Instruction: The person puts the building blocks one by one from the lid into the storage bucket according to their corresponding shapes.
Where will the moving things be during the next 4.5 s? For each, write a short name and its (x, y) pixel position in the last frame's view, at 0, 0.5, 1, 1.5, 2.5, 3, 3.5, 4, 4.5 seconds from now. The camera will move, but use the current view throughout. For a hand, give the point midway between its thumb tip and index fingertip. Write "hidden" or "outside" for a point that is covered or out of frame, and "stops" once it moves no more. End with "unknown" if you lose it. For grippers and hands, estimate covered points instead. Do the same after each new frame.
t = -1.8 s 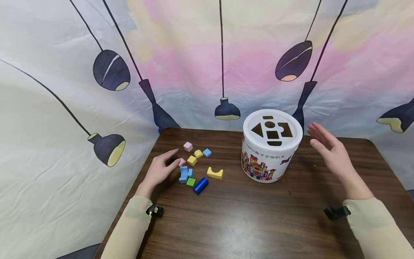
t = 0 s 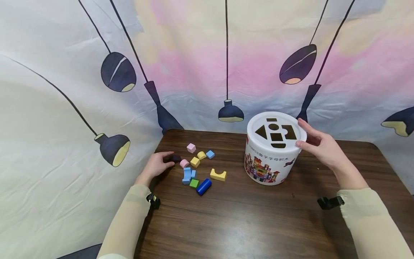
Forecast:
dark purple triangular block: (175, 158) (176, 159) (175, 159) (171, 154) (200, 149) (222, 141) (239, 132) (251, 126) (258, 128)
left hand: (168, 158) (170, 158) (169, 159) (167, 155) (197, 149) (218, 142) (236, 135) (247, 127) (254, 128)

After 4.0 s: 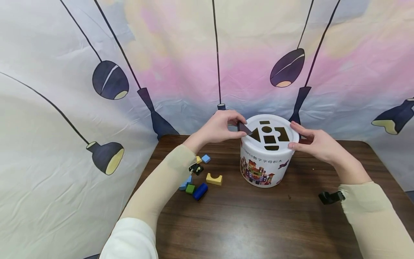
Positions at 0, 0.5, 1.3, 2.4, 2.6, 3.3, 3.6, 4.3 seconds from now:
dark purple triangular block: (244, 129) (251, 131) (253, 131) hidden hidden hidden hidden hidden
left hand: (241, 130) (248, 131) (250, 132) (247, 131) (241, 131) (189, 159) (177, 171) (177, 178)

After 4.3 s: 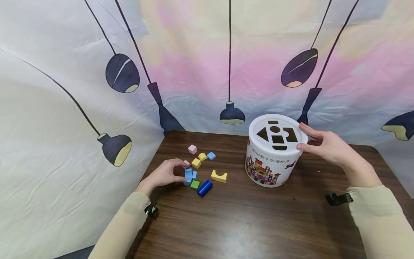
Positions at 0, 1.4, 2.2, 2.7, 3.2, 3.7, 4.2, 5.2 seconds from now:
light blue arch block: (188, 176) (188, 176) (184, 170) (185, 165) (195, 159) (209, 153) (223, 148) (277, 133)
left hand: (182, 174) (185, 177) (180, 169) (178, 164) (188, 158) (202, 154) (216, 147) (269, 133)

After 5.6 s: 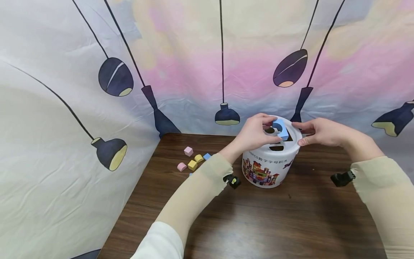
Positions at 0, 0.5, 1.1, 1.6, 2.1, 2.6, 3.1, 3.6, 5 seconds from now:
left hand: (275, 129) (280, 129) (281, 127) (281, 130) (281, 131) (280, 129) (270, 127) (226, 141) (201, 186)

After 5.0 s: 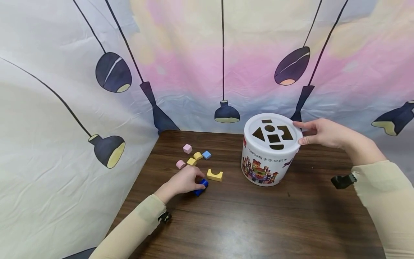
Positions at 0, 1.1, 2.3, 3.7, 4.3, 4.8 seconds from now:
dark blue cylinder block: (201, 187) (204, 188) (206, 187) (213, 158) (225, 142) (237, 133)
left hand: (200, 185) (203, 190) (204, 188) (209, 157) (222, 138) (232, 130)

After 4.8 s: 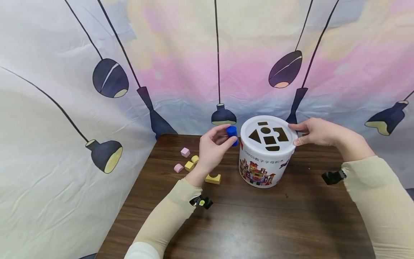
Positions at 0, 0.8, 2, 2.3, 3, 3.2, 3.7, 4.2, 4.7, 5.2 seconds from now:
dark blue cylinder block: (232, 135) (248, 131) (263, 122) (265, 123) (267, 125) (268, 131) hidden hidden hidden hidden
left hand: (228, 132) (245, 127) (260, 118) (262, 119) (264, 122) (264, 122) (262, 120) (235, 125) (203, 152) (178, 162)

